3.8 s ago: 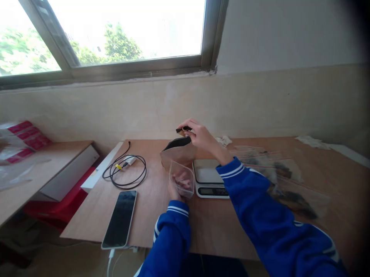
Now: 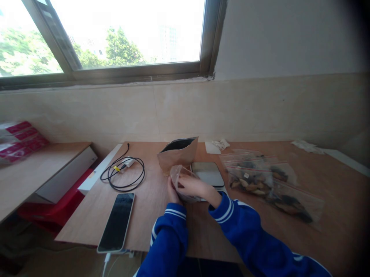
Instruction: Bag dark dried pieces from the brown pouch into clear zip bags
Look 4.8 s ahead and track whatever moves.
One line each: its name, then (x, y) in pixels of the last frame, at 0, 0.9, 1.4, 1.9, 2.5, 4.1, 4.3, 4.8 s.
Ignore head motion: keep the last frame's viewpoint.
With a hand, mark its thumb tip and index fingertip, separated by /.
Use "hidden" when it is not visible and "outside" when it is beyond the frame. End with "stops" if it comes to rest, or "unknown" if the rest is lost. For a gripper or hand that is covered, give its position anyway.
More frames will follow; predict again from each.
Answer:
clear zip bag with white label: hidden (185, 185) (186, 182) (180, 182) (178, 181) (184, 185) (191, 187) (195, 189)
dark dried piece: hidden hidden (184, 178) (185, 163) (183, 136) hidden hidden hidden

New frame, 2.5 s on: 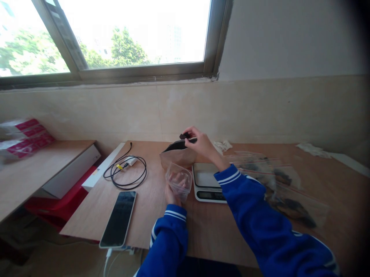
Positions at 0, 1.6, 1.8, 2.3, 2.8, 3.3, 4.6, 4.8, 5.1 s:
clear zip bag with white label: (179, 181) (185, 184) (191, 187) (195, 189) (197, 203) (188, 197) (179, 197) stops
clear zip bag of dried slices: (260, 183) (260, 183) (260, 183) (260, 183) (260, 183) (260, 183) (254, 212) (211, 197) (201, 198)
right hand: (187, 141)/(183, 135) (187, 167)/(187, 155) (189, 172)/(190, 166) (203, 167)/(197, 171) (201, 177)/(196, 182) (218, 168)/(213, 166) (247, 199)/(243, 200) (215, 205)/(211, 205) (209, 209)/(204, 208)

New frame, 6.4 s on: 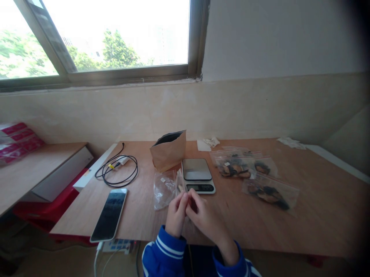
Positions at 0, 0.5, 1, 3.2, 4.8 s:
clear zip bag of dried slices: (183, 194) (186, 196) (186, 196) (174, 186) hidden
left hand: (189, 195)/(192, 200) (186, 193)/(184, 207) (190, 195)/(190, 204) (166, 175)/(172, 172) unknown
right hand: (185, 202)/(187, 205) (185, 201)/(187, 211) (187, 196)/(189, 205) (173, 176)/(167, 166) (166, 188)/(165, 179)

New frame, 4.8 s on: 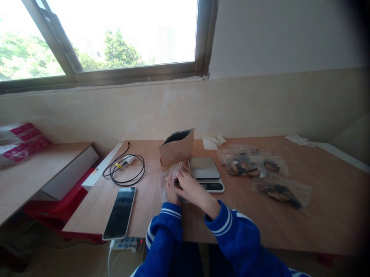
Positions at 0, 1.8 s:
bunch of brown dried slices: (177, 182) (184, 129)
right hand: (176, 186)/(174, 178) (179, 130)/(177, 127)

